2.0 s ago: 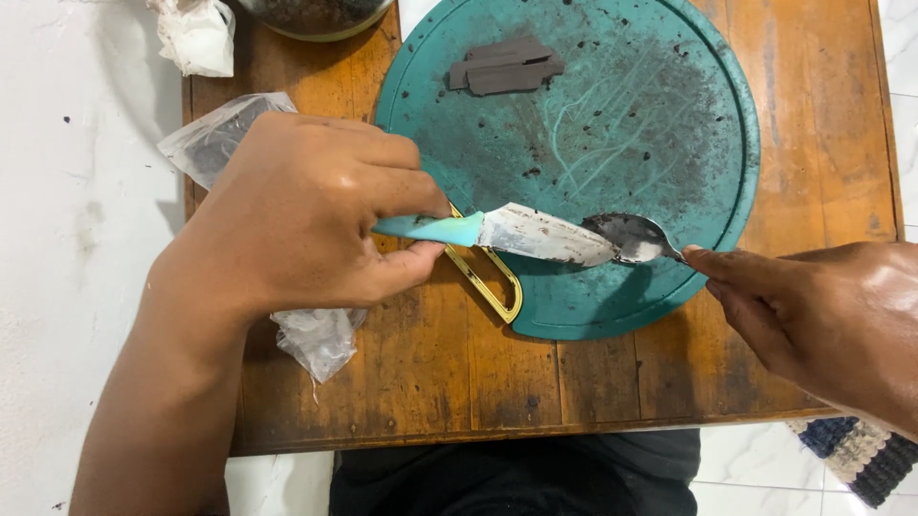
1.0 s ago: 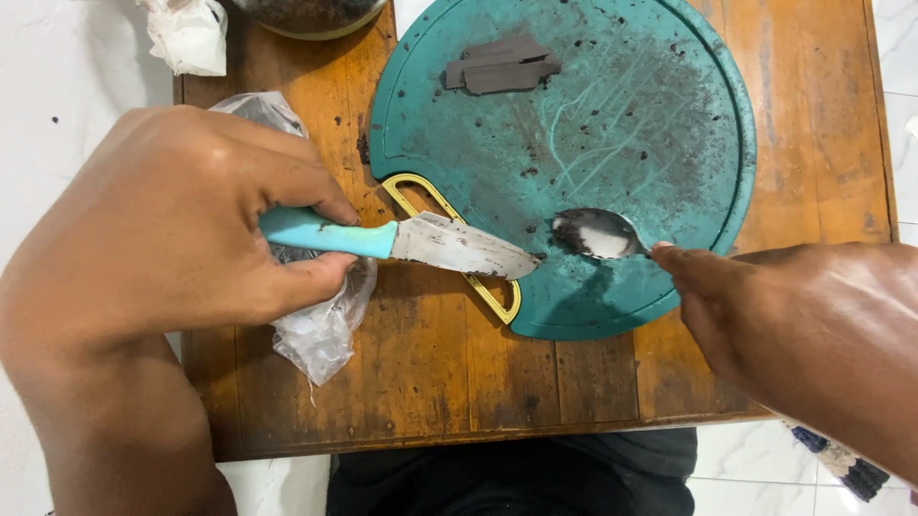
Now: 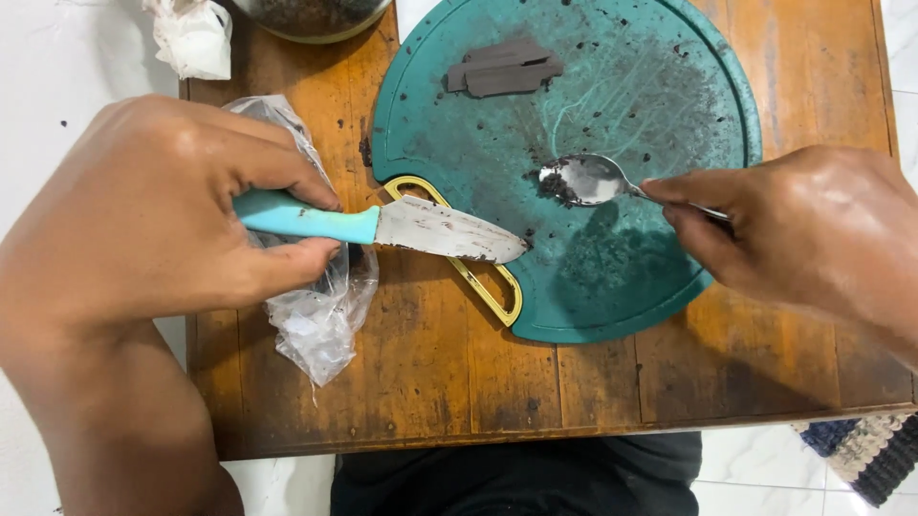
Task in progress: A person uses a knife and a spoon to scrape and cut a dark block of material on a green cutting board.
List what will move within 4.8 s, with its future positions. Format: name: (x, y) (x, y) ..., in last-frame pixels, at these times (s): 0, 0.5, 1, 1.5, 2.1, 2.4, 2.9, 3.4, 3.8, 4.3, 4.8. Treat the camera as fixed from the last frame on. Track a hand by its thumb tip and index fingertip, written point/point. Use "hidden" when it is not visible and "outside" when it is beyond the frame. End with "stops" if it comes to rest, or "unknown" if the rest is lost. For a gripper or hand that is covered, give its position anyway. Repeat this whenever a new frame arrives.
knife with turquoise handle: (393, 226) (402, 225) (392, 220) (396, 230) (406, 223) (400, 232) (395, 233) (406, 237) (395, 230) (413, 255) (415, 257)
metal spoon: (645, 195) (626, 236) (665, 180) (605, 173) (658, 204) (710, 208) (748, 183) (628, 256) (653, 241) (747, 215) (631, 291)
left hand: (309, 245)/(315, 220) (315, 242)/(326, 223) (307, 239)/(311, 220) (314, 250)/(318, 226) (316, 241)/(326, 223) (316, 252)/(325, 221) (309, 249)/(316, 233) (320, 253)/(326, 228) (309, 246)/(330, 227) (324, 267)/(344, 253) (329, 269)/(352, 251)
right hand: (683, 215)/(663, 177) (659, 250)/(628, 226) (693, 199)/(669, 179) (650, 192)/(614, 159) (695, 231)/(660, 196) (736, 227)/(712, 193) (763, 196)/(741, 172) (663, 297)/(640, 247) (683, 264)/(660, 249) (774, 242)/(757, 212) (678, 323)/(653, 277)

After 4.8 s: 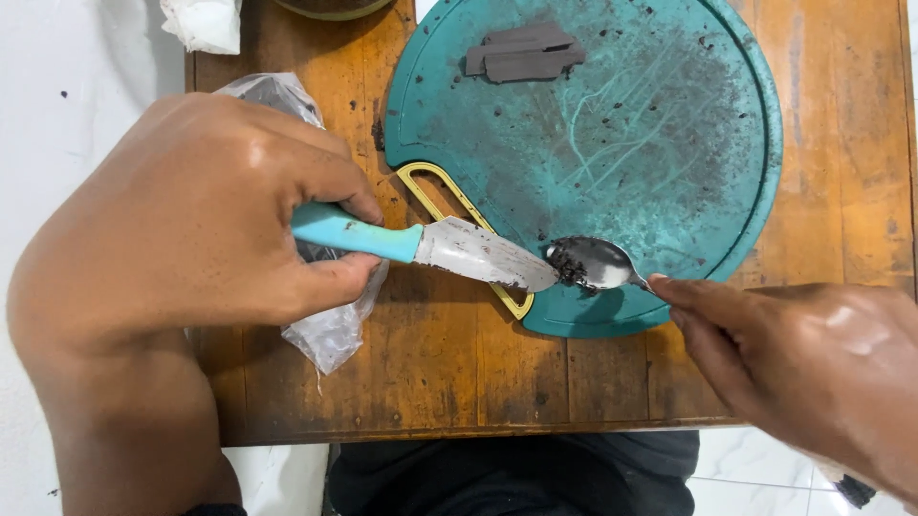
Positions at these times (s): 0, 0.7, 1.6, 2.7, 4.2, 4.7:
knife with turquoise handle: (433, 245) (392, 219) (481, 172) (499, 171) (510, 146) (507, 154)
metal spoon: (645, 287) (622, 215) outside hidden (717, 42) (717, 42)
left hand: (345, 254)/(368, 236) (320, 229)/(333, 212) (426, 185)/(421, 163) (439, 193)/(412, 183) (462, 178)/(450, 138) (454, 182)/(437, 155)
right hand: (693, 320)/(667, 273) (668, 241)/(630, 200) (723, 17)/outside outside outside (884, 259)/(878, 204)

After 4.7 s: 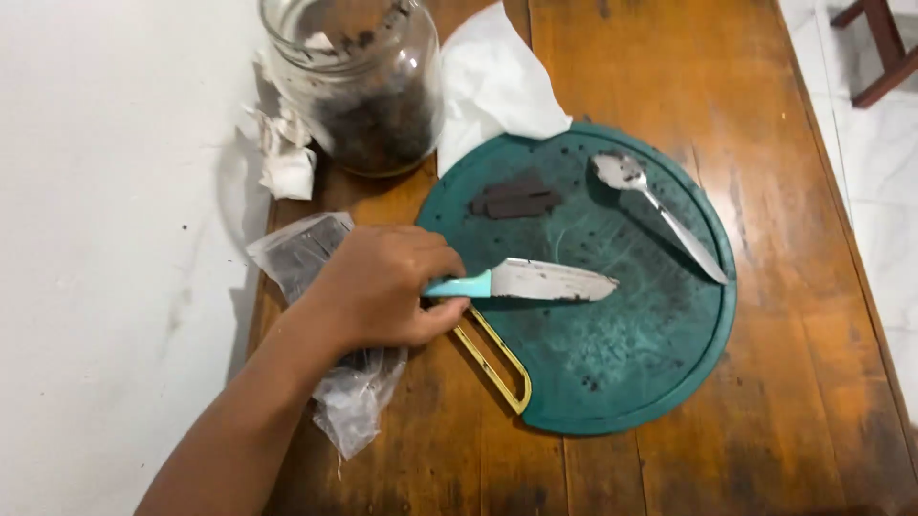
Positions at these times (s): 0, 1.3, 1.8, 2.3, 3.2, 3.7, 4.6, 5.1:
knife with turquoise handle: (508, 281) (667, 217) (653, 233) (629, 252) (583, 304) (589, 421) (586, 367) (558, 312)
dark chocolate-like piece: (516, 206) (536, 212) (553, 270) (530, 305) (541, 289) (530, 284) (526, 291) (536, 291)
left hand: (467, 302)/(455, 281) (525, 224)/(521, 209) (535, 265)/(547, 265) (508, 315)/(521, 295) (542, 331)/(539, 304) (546, 327)/(542, 297) (546, 338)/(539, 305) (542, 343)/(536, 303)
right hand: (785, 371)/(775, 329) (657, 256)/(650, 292) (645, 268)/(681, 298) (632, 303)/(670, 292) (635, 365)/(597, 315) (624, 449)/(626, 424) (621, 422)/(605, 394) (605, 363)/(578, 326)

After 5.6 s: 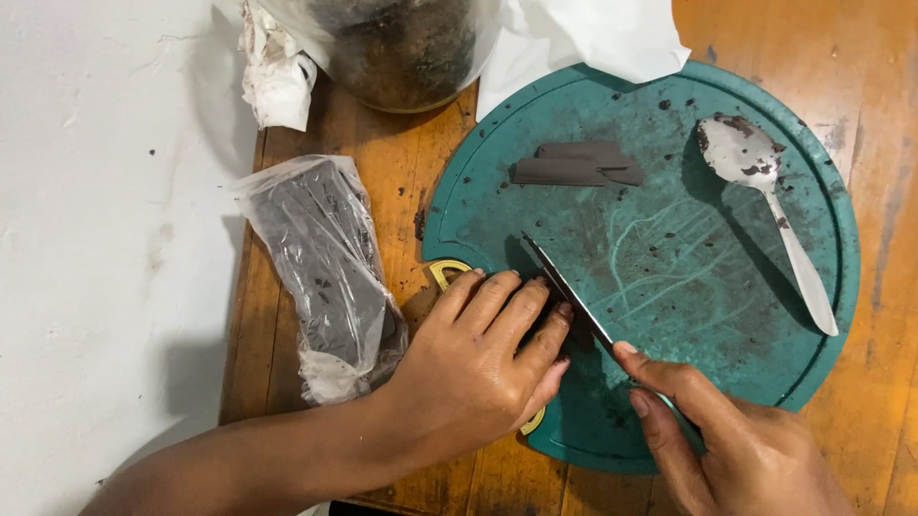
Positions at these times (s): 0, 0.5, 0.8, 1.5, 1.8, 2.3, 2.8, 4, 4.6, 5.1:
knife with turquoise handle: (604, 338) (603, 345) (584, 325) (615, 333) (620, 311) (626, 345) (627, 351) (650, 352) (608, 366) (601, 363)
left hand: (567, 362)/(563, 313) (566, 353)/(561, 308) (565, 355)/(560, 317) (565, 371)/(558, 313) (565, 372)/(556, 316) (567, 373)/(554, 319) (565, 372)/(560, 318) (587, 375)/(587, 324) (567, 370)/(554, 321) (568, 365)/(557, 319)
right hand: (645, 408)/(623, 362) (638, 395)/(616, 377) (616, 398)/(590, 350) (653, 385)/(629, 327) (650, 390)/(640, 325) (651, 399)/(628, 300) (654, 398)/(604, 296) (665, 400)/(607, 313) (641, 419)/(623, 354) (646, 426)/(615, 371)

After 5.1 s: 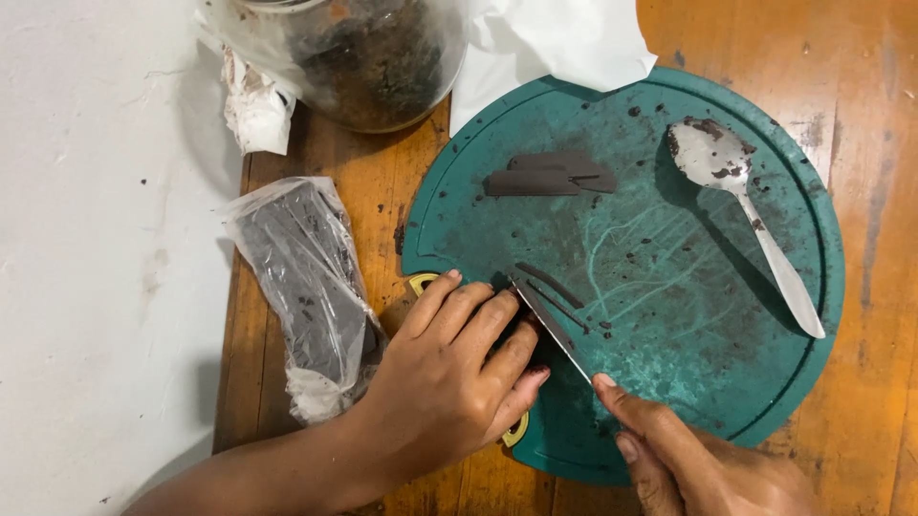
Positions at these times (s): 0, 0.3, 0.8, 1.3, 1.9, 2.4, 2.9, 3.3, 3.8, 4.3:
knife with turquoise handle: (584, 373) (581, 375) (579, 380) (574, 373) (556, 323) (580, 341) (594, 363) (589, 365) (557, 320) (576, 338)
right hand: (630, 436)/(598, 380) (628, 430)/(596, 396) (583, 441)/(584, 403) (601, 429)/(575, 389) (603, 395)/(571, 342) (609, 400)/(591, 354) (623, 420)/(605, 375) (616, 416)/(601, 386) (599, 374)/(576, 334) (605, 397)/(596, 349)

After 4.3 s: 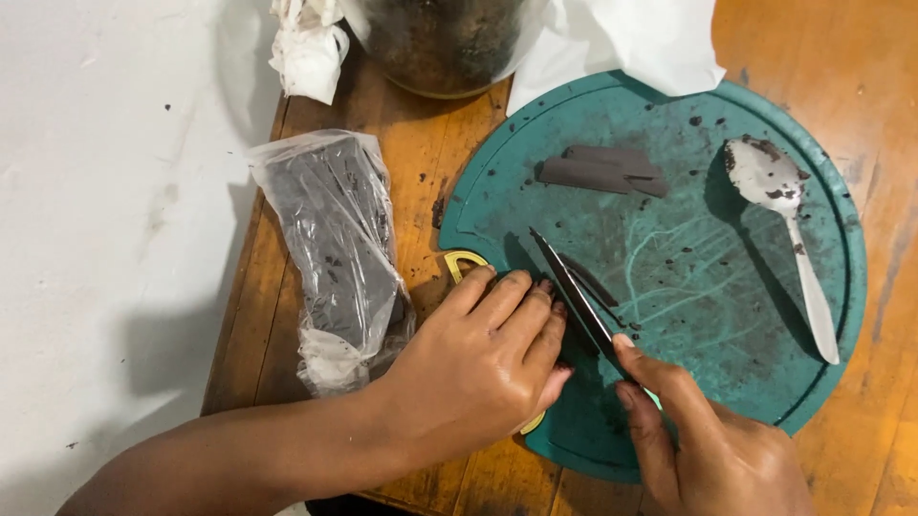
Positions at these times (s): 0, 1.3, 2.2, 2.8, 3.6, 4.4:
knife with turquoise handle: (602, 337) (581, 323) (700, 311) (738, 297) (724, 279) (731, 281)
dark chocolate-like piece: (575, 324) (584, 302) (592, 324) (601, 344) stops
left hand: (568, 369)/(559, 311) (568, 362)/(560, 307) (581, 339)/(585, 293) (571, 336)/(628, 312) (561, 325)/(571, 321) (572, 332)/(603, 316)
right hand: (625, 398)/(622, 350) (611, 380)/(594, 340) (699, 352)/(700, 288) (728, 349)/(739, 282) (718, 341)/(731, 276) (720, 347)/(734, 274)

